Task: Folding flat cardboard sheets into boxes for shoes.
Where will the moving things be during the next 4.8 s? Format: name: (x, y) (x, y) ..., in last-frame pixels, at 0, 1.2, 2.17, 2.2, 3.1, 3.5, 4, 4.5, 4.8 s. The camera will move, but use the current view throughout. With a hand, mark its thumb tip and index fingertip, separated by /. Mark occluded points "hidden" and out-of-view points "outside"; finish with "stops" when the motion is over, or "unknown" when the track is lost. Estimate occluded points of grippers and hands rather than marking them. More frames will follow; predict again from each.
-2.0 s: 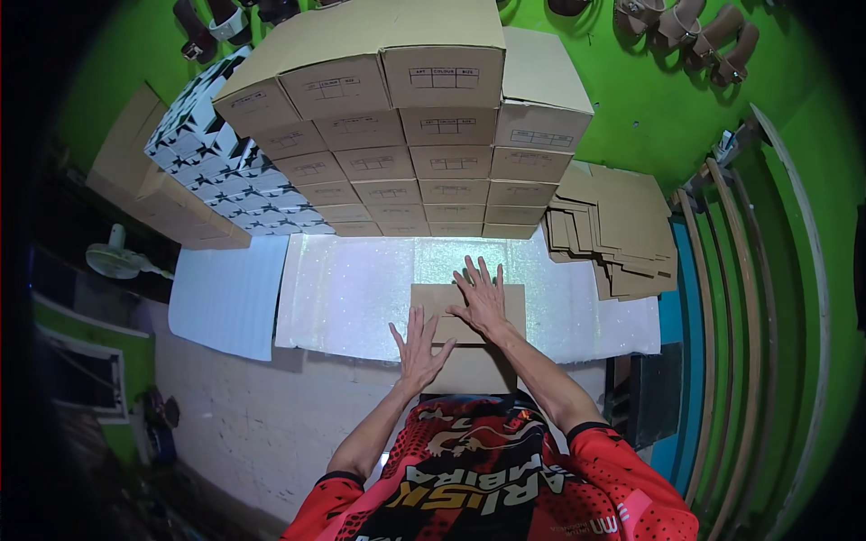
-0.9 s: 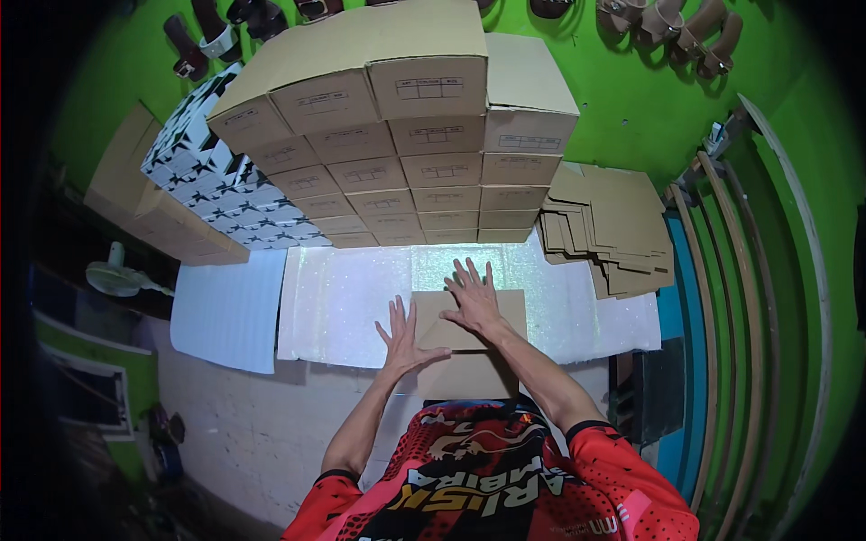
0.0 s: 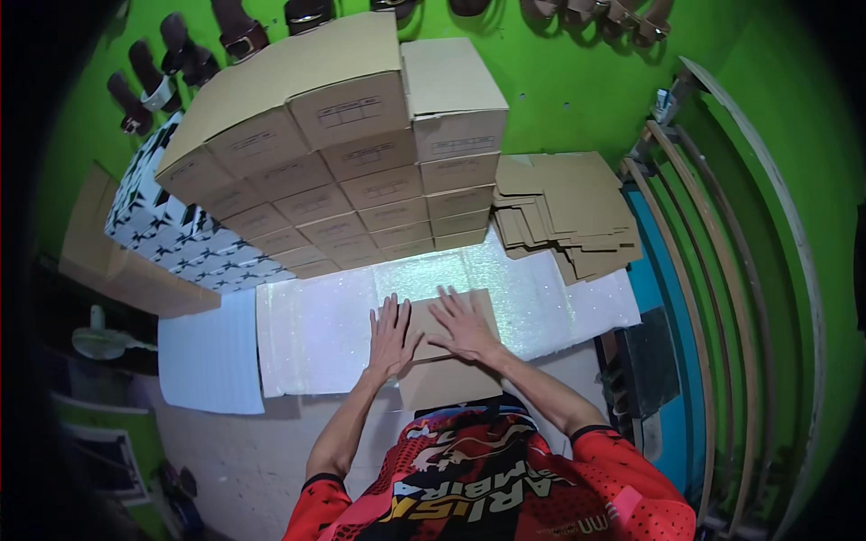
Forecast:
brown cardboard shoe box: (448, 349) (437, 336) (432, 345) (432, 344) (428, 304) (426, 309) (417, 303) (417, 296) (420, 308)
left hand: (429, 339)/(409, 301) (413, 357)/(395, 296) (426, 337)/(421, 307) (427, 337)/(423, 307) (397, 319)/(380, 299) (387, 351)/(371, 341) (508, 397)/(504, 381) (377, 316)/(365, 298) (384, 343)/(373, 322)
right hand: (430, 344)/(430, 304) (460, 348)/(459, 305) (431, 314)/(438, 291) (431, 313)/(436, 289) (448, 336)/(448, 303) (452, 322)/(455, 294) (437, 290)/(444, 270) (447, 242)/(459, 212) (454, 291)/(470, 257)

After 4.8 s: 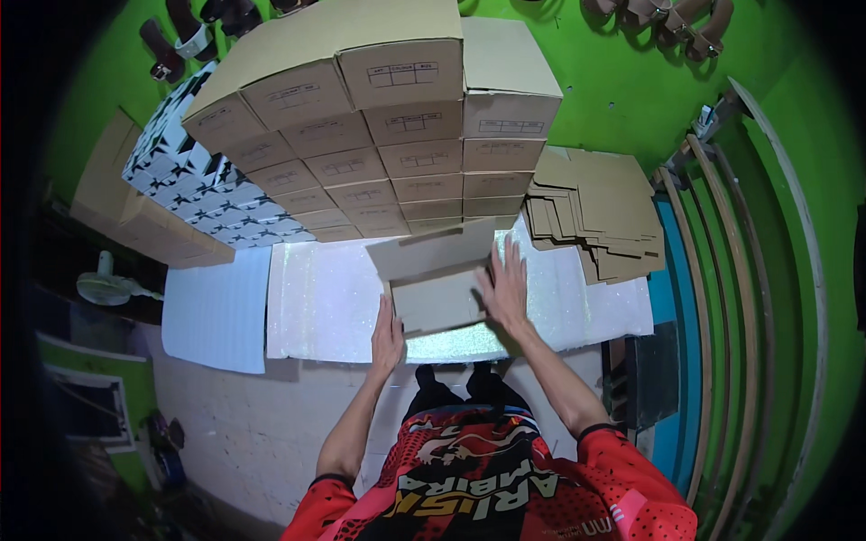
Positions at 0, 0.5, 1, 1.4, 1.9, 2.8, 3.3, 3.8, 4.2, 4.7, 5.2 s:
brown cardboard shoe box: (437, 287) (443, 295) (440, 289) (442, 289) (449, 306) (447, 321) (448, 317) (429, 289) (437, 304) (437, 309) (452, 297)
left hand: (396, 318)/(387, 296) (410, 310)/(390, 284) stops
right hand: (475, 274)/(495, 242) (468, 307)/(485, 279) (463, 299)/(483, 269) (455, 270)/(465, 241) (440, 250)/(457, 223) (464, 352)/(464, 326) (464, 352)/(461, 324) (448, 325)/(452, 295) (446, 370)/(451, 331) (426, 309)/(430, 277) (443, 361)/(441, 333)

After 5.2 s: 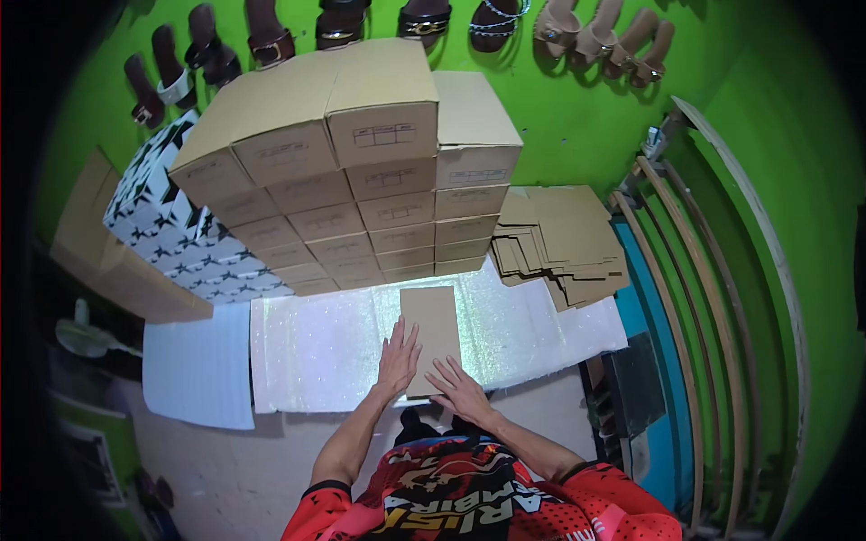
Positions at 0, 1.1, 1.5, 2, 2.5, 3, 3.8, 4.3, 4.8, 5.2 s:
brown cardboard shoe box: (430, 339) (539, 164) (487, 95) (491, 85) (482, 97) stops
brown cardboard shoe box blank: (567, 235) (567, 235) (567, 235) (567, 235) (567, 235) (556, 231) (554, 239) (533, 325) (531, 336) (527, 334)
left hand: (419, 351)/(412, 327) (497, 283)/(501, 238) (465, 163)/(467, 112) (440, 138)/(435, 90) (498, 295)/(500, 260) unknown
right hand: (431, 400)/(425, 375) (517, 283)/(520, 248) (497, 147)/(498, 109) (476, 128)/(476, 93) (518, 247)/(526, 221) (529, 249)/(546, 226) (532, 284)/(542, 263) (513, 371)/(517, 360) (512, 337)/(521, 302) (524, 327)/(528, 294)

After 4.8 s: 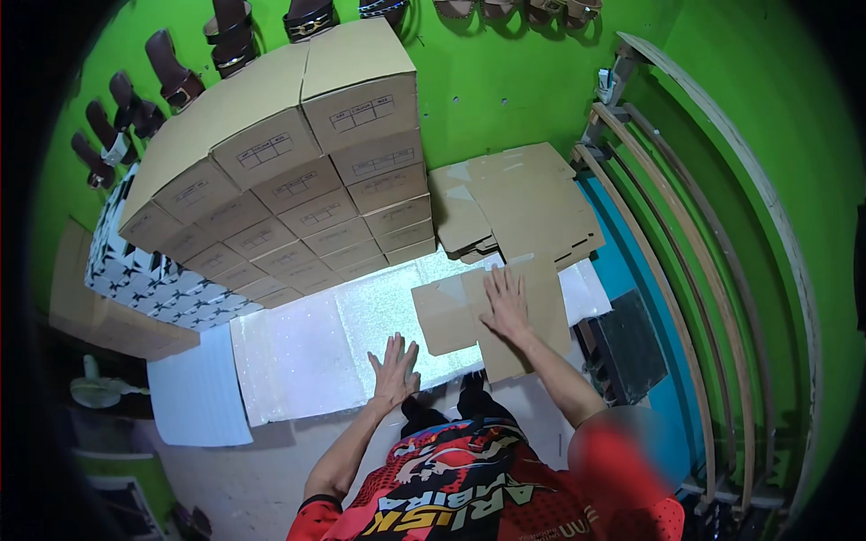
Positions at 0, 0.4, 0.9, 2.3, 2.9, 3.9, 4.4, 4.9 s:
brown cardboard shoe box blank: (501, 314) (497, 312) (435, 310) (377, 337) (353, 319) (473, 326) (467, 372) (367, 388)
right hand: (482, 317)/(486, 279) (494, 305)/(494, 270) (425, 308)/(430, 293) (369, 358)/(365, 351) (335, 335)/(338, 330) (458, 320)/(454, 308) (465, 391)/(461, 383) (394, 398)/(391, 346)

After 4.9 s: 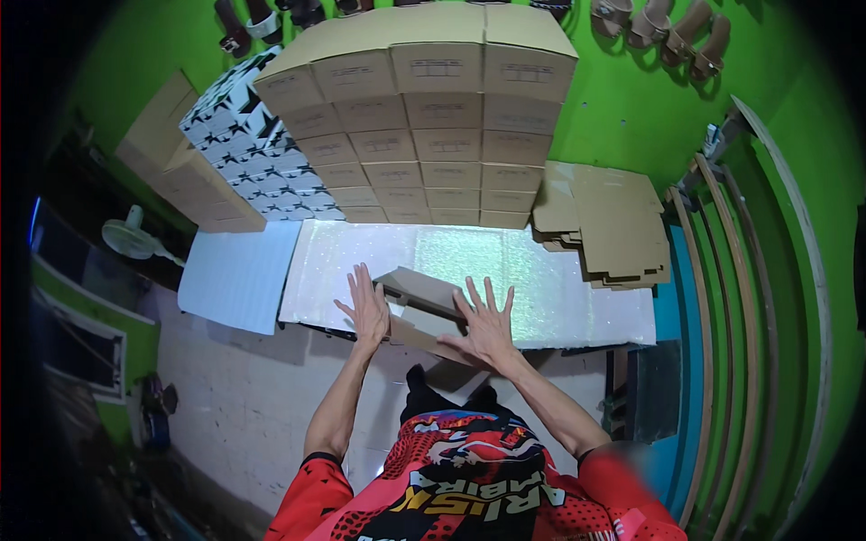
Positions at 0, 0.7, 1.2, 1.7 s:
brown cardboard shoe box blank: (426, 314) (421, 292) (425, 297) (408, 290)
left hand: (381, 286)/(363, 266) (375, 273)/(374, 258) (374, 271)/(377, 262) (354, 267)/(329, 263)
right hand: (441, 339)/(458, 291) (475, 269)/(473, 237) (421, 345)/(411, 325) (413, 333)/(414, 318)

